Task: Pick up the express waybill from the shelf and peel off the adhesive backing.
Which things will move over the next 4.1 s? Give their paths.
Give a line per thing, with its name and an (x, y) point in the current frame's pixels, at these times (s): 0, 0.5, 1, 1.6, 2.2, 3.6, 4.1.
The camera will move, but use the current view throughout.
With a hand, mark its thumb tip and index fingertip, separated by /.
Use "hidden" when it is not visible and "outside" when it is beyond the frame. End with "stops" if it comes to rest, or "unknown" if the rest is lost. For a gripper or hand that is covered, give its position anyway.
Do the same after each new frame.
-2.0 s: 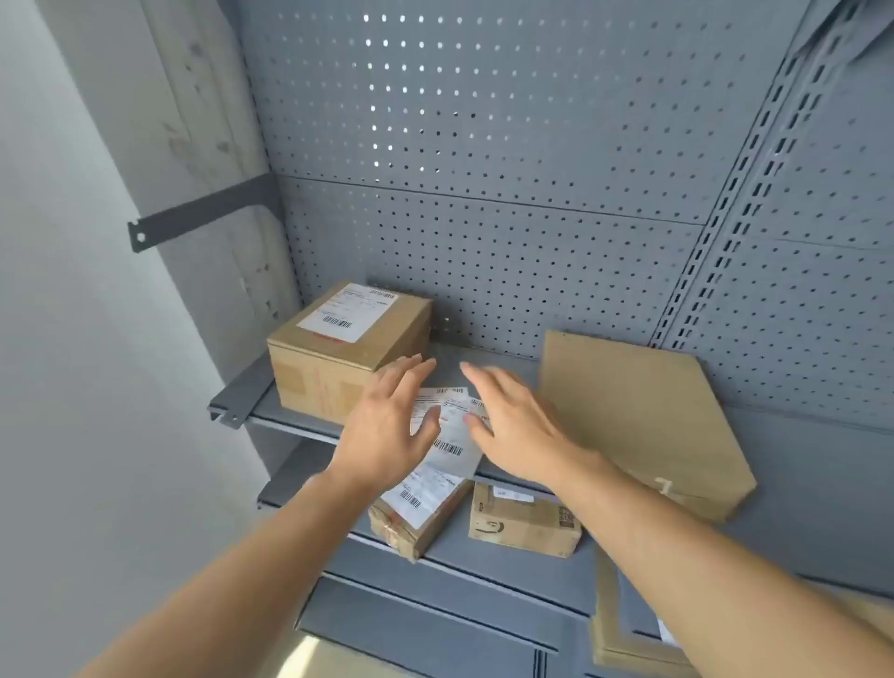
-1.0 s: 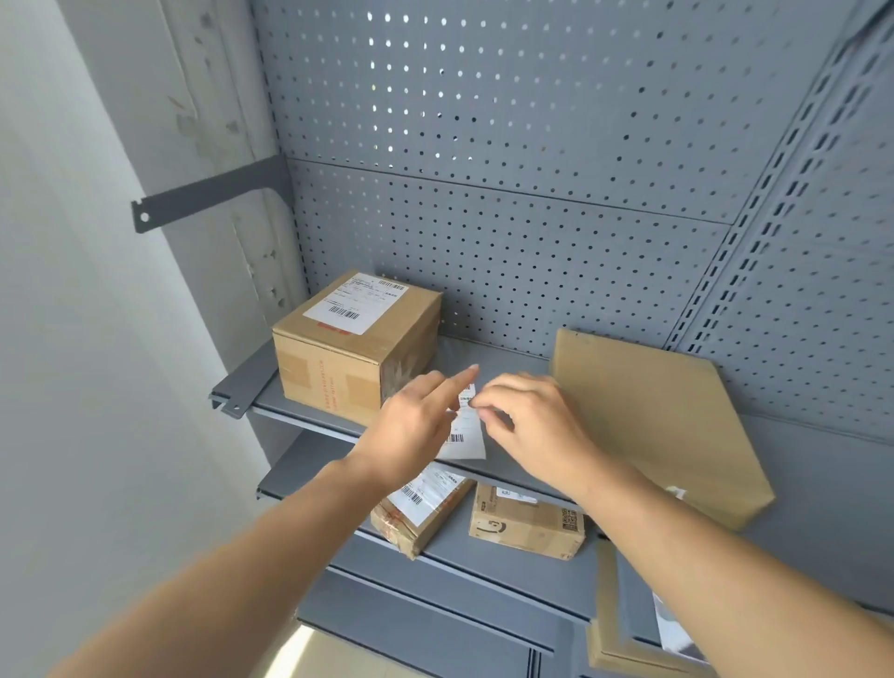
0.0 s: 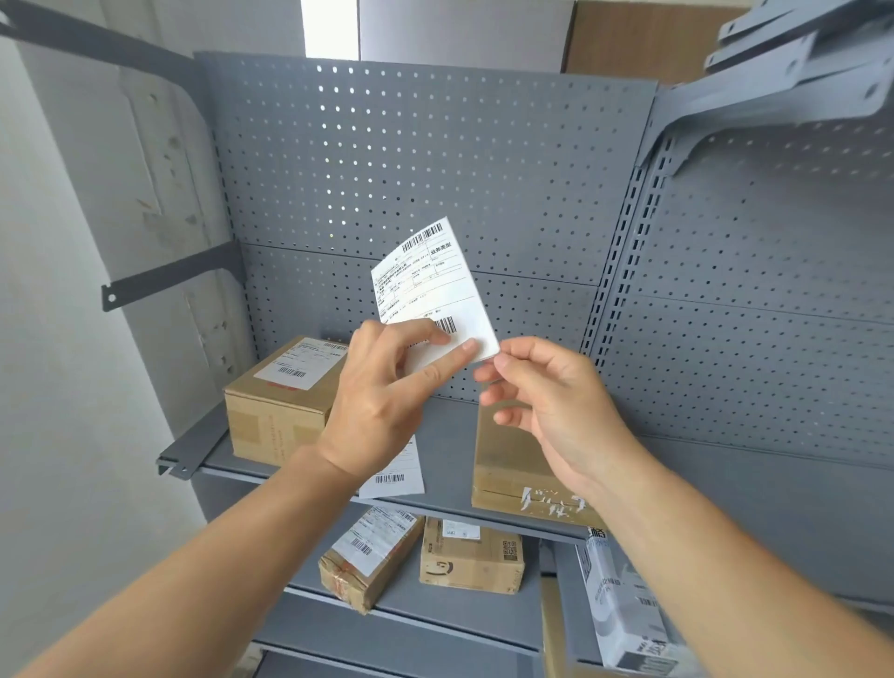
white printed express waybill: (432, 294) (431, 302) (432, 315) (496, 305) (507, 342) (470, 367) (465, 369)
left hand: (413, 341)/(461, 329) (418, 349)/(463, 340) (413, 357)/(463, 343) (463, 366)/(458, 350) (465, 377)/(469, 366) (435, 363)/(432, 363) (427, 363)/(425, 365)
right hand: (496, 360)/(486, 359) (497, 365)/(487, 359) (494, 369)/(486, 366) (475, 379)/(466, 378) (484, 376)/(480, 378) (527, 383)/(530, 385) (541, 384)/(548, 388)

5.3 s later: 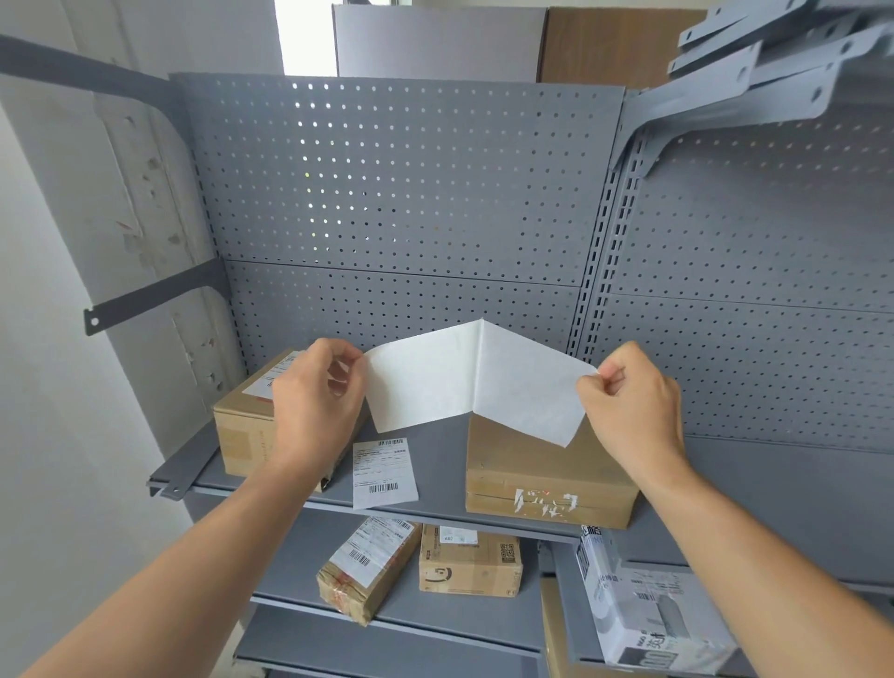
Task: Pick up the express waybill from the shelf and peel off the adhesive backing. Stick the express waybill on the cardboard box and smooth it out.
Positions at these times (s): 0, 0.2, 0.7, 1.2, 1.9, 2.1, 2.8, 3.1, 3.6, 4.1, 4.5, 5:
white printed express waybill: (422, 375) (426, 376) (424, 368) (471, 367) (607, 357) (606, 361) (593, 332) (579, 325) (561, 335) (560, 319) (564, 326) (552, 357)
white adhesive backing paper: (531, 382) (538, 379) (563, 377) (635, 388) (724, 391) (705, 414) (715, 448) stops
left hand: (357, 362)/(357, 362) (356, 363)/(356, 360) (347, 361)/(349, 357) (416, 362)/(419, 358) (561, 351)/(562, 349) (560, 351)/(561, 351) (546, 320)/(547, 320) (539, 310)/(544, 313) (554, 344)/(545, 344) (541, 319)/(526, 275) (531, 324)/(537, 305) (526, 360)/(531, 346)
right hand: (597, 381)/(604, 382) (608, 380)/(617, 377) (643, 383)/(653, 380) (665, 390)/(673, 387) (743, 396)/(745, 393) (730, 411)/(730, 410) (671, 350)/(676, 347) (608, 303)/(605, 329) (578, 331)/(583, 345) (585, 324)/(577, 326) (594, 337)/(585, 329) (582, 371)/(579, 353)

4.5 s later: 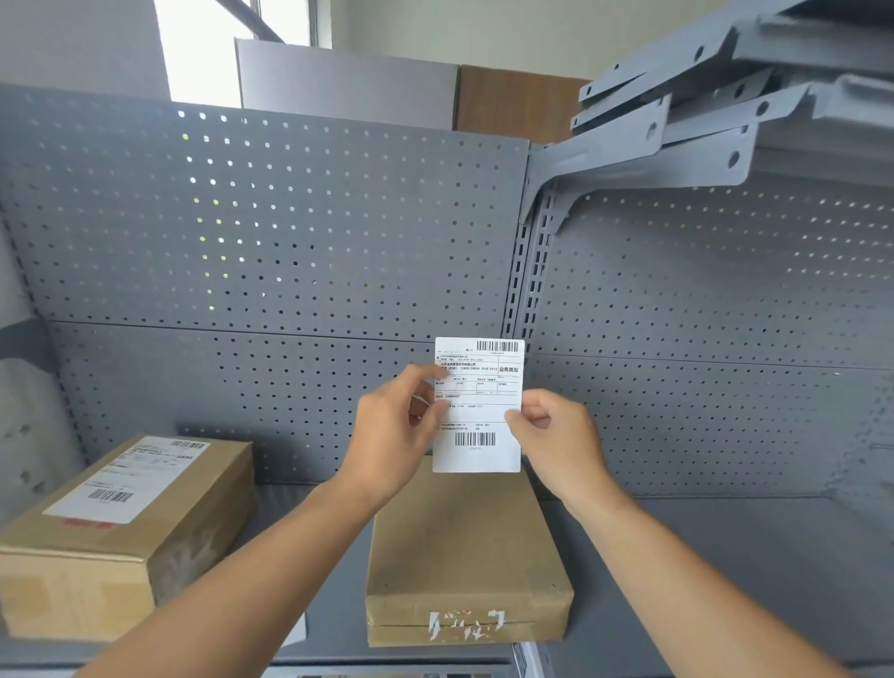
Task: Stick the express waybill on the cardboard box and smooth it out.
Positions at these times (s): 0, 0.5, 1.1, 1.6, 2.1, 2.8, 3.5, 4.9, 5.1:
white printed express waybill: (478, 404) (467, 438) (462, 490) (458, 505) (458, 507) (458, 511) stops
left hand: (439, 403)/(445, 380) (437, 443)/(443, 425) (432, 506)/(440, 470) (424, 516)/(432, 484) (423, 525)/(425, 528) (453, 526)/(425, 495) (455, 526)/(427, 492) (446, 509)/(422, 485) (425, 503)/(420, 484)
right hand: (512, 414)/(501, 405) (502, 452)/(498, 431) (489, 502)/(488, 471) (484, 513)/(481, 482) (484, 520)/(481, 489) (462, 533)/(496, 497) (466, 532)/(495, 506) (476, 510)/(493, 484) (494, 516)/(494, 488)

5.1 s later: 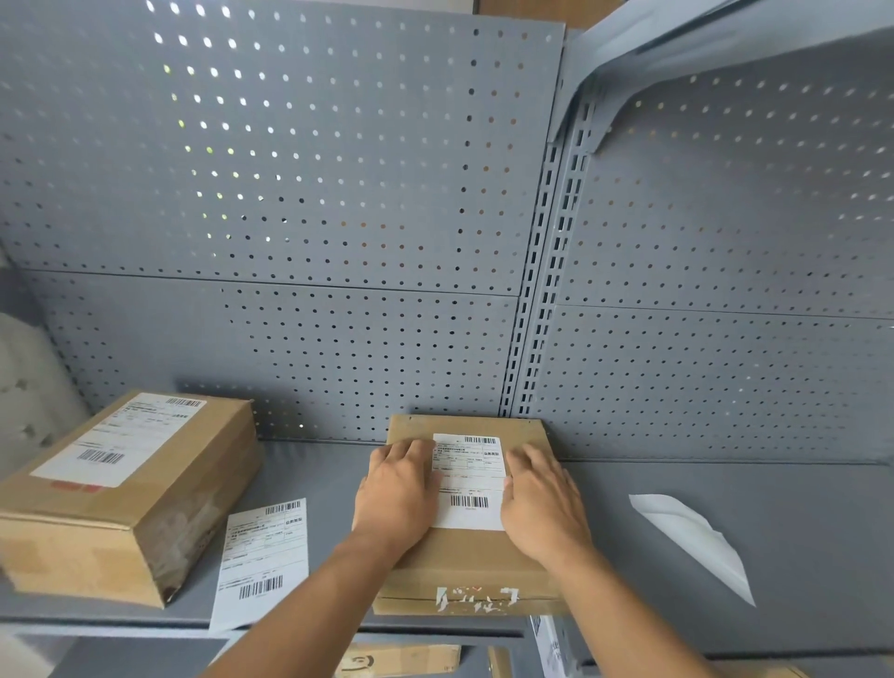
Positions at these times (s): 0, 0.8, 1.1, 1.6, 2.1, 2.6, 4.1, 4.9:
left hand: (434, 467)/(430, 447) (428, 468)/(431, 446) (428, 457)/(430, 445) (472, 457)/(437, 434) (427, 443)/(435, 433) (463, 459)/(434, 431) (435, 429)/(426, 418) (430, 432)/(429, 413)
right hand: (509, 482)/(510, 452) (509, 476)/(508, 451) (506, 463)/(507, 465) (473, 457)/(509, 437) (511, 456)/(510, 444) (480, 455)/(515, 432) (504, 435)/(511, 416) (498, 430)/(510, 422)

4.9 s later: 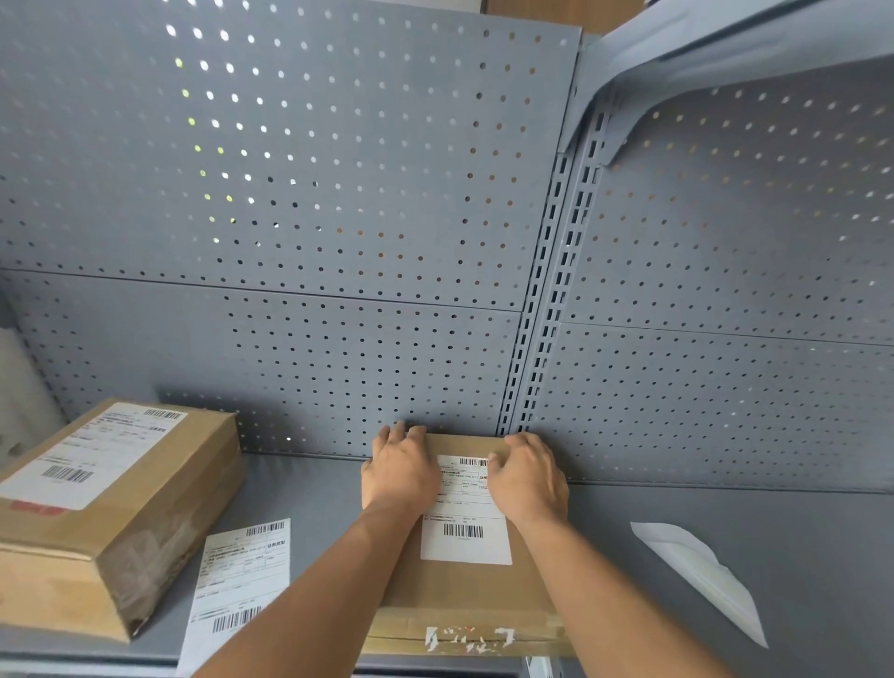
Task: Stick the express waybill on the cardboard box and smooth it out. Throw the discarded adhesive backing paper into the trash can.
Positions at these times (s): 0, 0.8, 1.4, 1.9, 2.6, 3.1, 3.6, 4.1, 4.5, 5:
white adhesive backing paper: (704, 573) (704, 573) (704, 573) (704, 573) (694, 567) (787, 563) outside outside outside outside
left hand: (424, 452)/(424, 431) (540, 437)/(527, 395) (790, 543)/(771, 476) (773, 606)/(767, 541) (715, 578)/(731, 555) (807, 578)/(835, 547) outside outside outside outside
right hand: (496, 452)/(508, 442) (586, 473)/(616, 427) (813, 575)/(854, 515) (870, 640)/outside (803, 639)/(835, 579) (886, 649)/outside outside outside outside outside

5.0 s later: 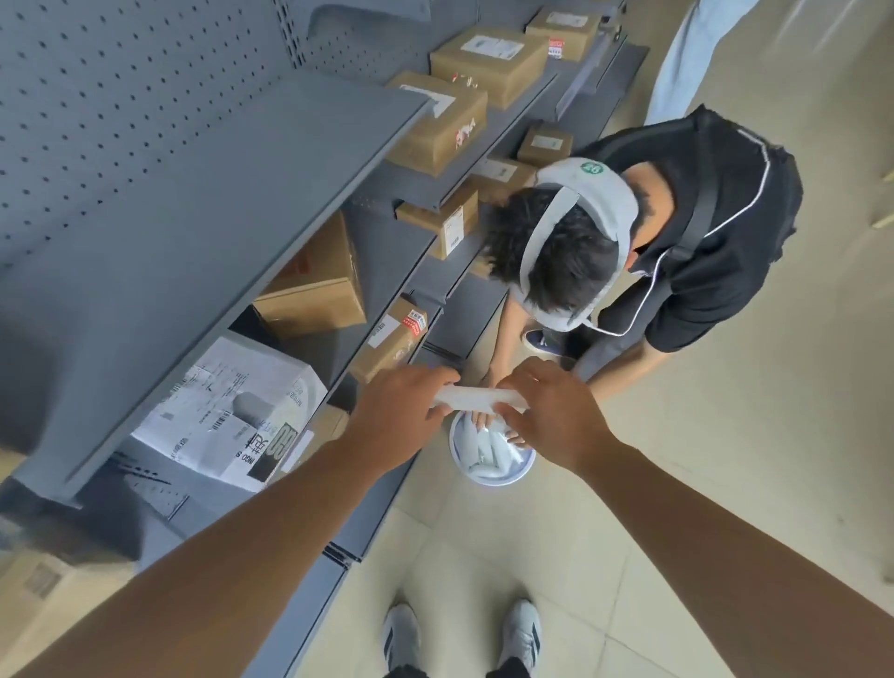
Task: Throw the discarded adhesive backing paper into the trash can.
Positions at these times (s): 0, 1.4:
white adhesive backing paper: (479, 400) (468, 442)
left hand: (445, 408)/(452, 377) (452, 461)/(462, 441)
right hand: (502, 406)/(509, 392) (495, 453)/(505, 432)

